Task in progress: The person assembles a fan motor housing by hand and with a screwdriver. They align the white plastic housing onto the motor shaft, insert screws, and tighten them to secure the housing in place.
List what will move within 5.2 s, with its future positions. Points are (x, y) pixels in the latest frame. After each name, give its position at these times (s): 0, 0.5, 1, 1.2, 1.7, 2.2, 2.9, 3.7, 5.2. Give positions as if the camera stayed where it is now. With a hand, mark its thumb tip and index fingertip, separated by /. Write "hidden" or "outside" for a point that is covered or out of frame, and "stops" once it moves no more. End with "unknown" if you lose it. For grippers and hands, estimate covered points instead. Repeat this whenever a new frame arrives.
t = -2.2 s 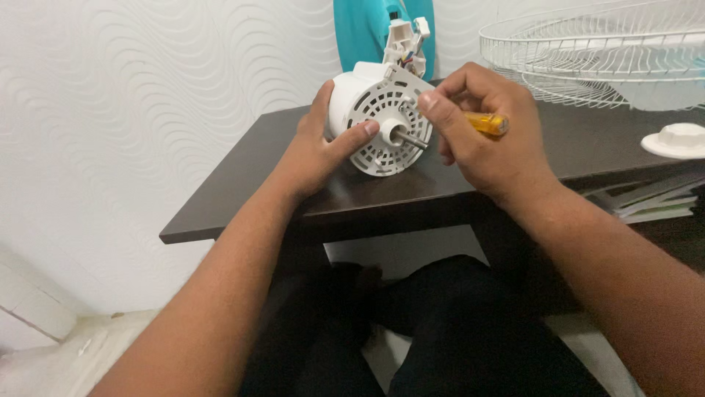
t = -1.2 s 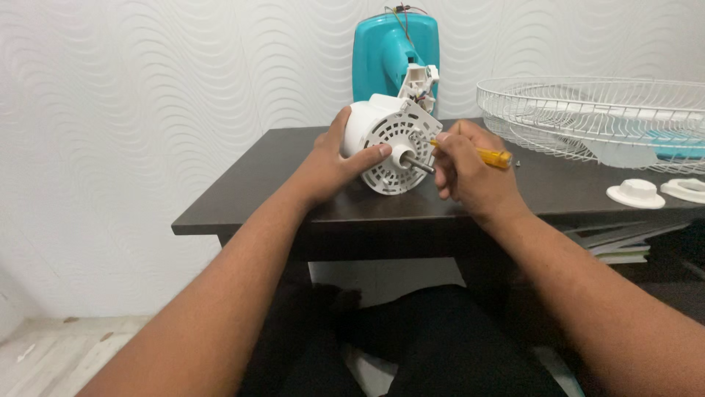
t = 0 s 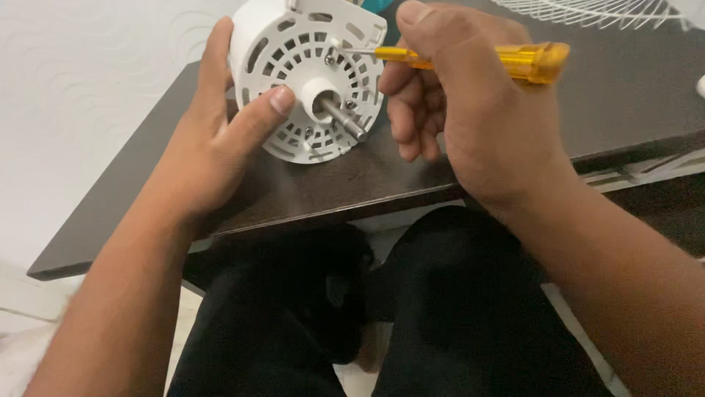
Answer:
yellow-handled screwdriver: (452, 58) (540, 56) (615, 55) (574, 88) (500, 145) (469, 161) (457, 169) (446, 177) (447, 172)
white fan motor housing: (308, 72) (483, 19) (461, 35) (449, 60) (405, 135) (390, 159) (391, 158) (384, 158) (383, 158)
small metal screw: (329, 58) (329, 58) (329, 58) (329, 58) (329, 58) (329, 58) (329, 58) (417, 148) (410, 134)
left hand: (289, 97)/(226, 13) (442, 9)/(422, 4) (452, 56)/outside (435, 84)/(376, 6) (401, 151)/(357, 97) (383, 169)/(346, 126) (383, 171)/(347, 126) (381, 166)/(344, 127) (378, 168)/(338, 131)
right hand: (422, 8)/(394, 83) (649, 88)/(574, 60) (628, 19)/(560, 77) (556, 52)/(528, 86) (488, 123)/(464, 153) (449, 142)/(436, 172) (442, 148)/(433, 183) (419, 164)/(430, 167) (437, 159)/(435, 172)

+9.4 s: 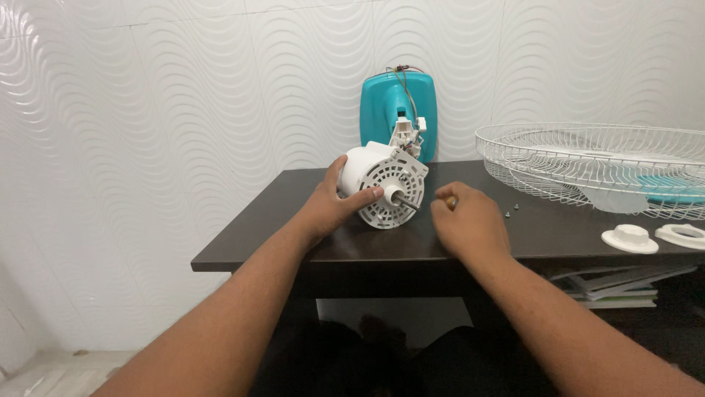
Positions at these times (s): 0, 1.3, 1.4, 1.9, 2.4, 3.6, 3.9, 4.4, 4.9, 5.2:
yellow-handled screwdriver: (451, 202) (424, 218) stops
right hand: (436, 201)/(440, 192) (404, 182)/(416, 192) (404, 179)/(414, 186) (401, 180)/(409, 182) (402, 176)/(410, 183) (405, 179)/(410, 185) (405, 177)/(412, 188) (404, 181)/(412, 185) (404, 179)/(410, 188) (408, 175)/(416, 188)

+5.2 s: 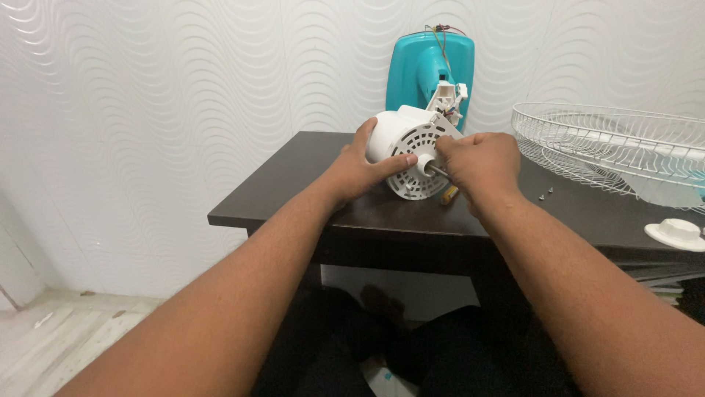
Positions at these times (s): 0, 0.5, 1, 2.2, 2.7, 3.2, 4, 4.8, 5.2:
right hand: (442, 144)/(448, 158) (554, 191)/(561, 196) (564, 194)/(561, 191) (551, 198)/(555, 194) (524, 227)/(533, 218) (499, 214)/(514, 224) (512, 214)/(531, 221) (512, 204)/(537, 207) (503, 218)/(515, 223)

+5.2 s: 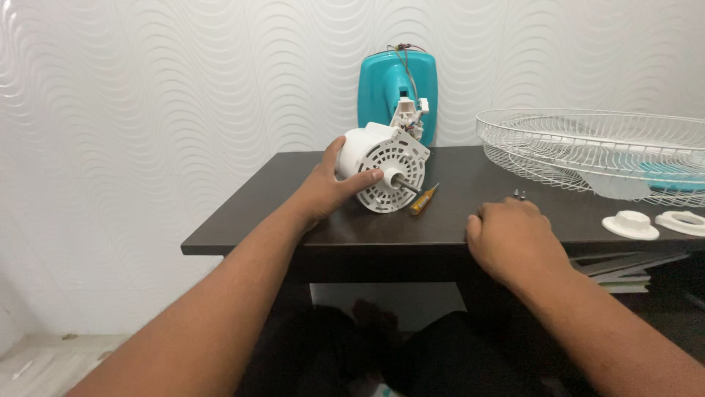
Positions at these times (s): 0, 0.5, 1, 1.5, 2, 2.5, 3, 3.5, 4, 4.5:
yellow-handled screwdriver: (424, 200) (436, 207) (440, 220) (428, 209) (420, 206) (416, 204) (413, 201) stops
left hand: (381, 175)/(342, 140) (371, 167)/(342, 142) (368, 165)/(340, 145) (381, 199)/(357, 123) (380, 195)/(374, 127) (382, 193)/(371, 132) (381, 193)/(370, 129) (380, 188)/(368, 128) (388, 183)/(364, 129) (396, 186)/(362, 131)
right hand: (474, 220)/(487, 224) (415, 210)/(437, 202) (438, 208)/(433, 209) (429, 188)/(411, 197) (412, 191)/(408, 204) (412, 200)/(405, 204) (411, 199)/(405, 203) (408, 200)/(405, 202) (406, 201)/(405, 201) (415, 187)/(415, 214)

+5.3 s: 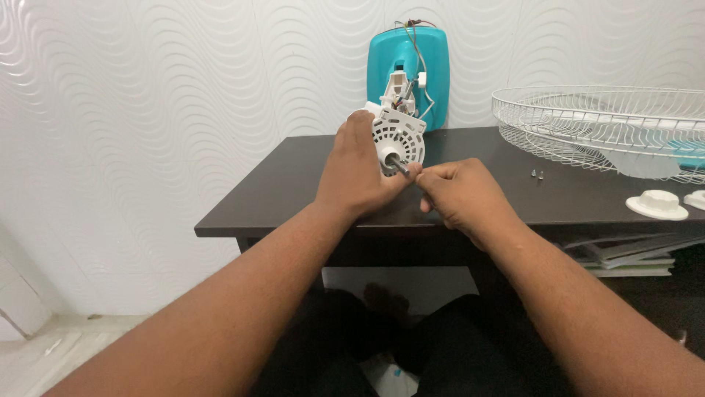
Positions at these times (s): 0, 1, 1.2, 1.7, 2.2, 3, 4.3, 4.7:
yellow-handled screwdriver: (422, 180) (411, 177) (410, 178) (415, 174) (415, 172) (416, 171) (440, 171) (451, 161)
left hand: (417, 167)/(370, 112) (402, 166)/(366, 116) stops
right hand: (413, 171)/(417, 200) (411, 183)/(416, 183) (414, 163)/(418, 190) (420, 175)/(416, 186) (406, 173)/(412, 179) (420, 163)/(434, 172) (416, 170)/(417, 181) (436, 158)/(417, 163)

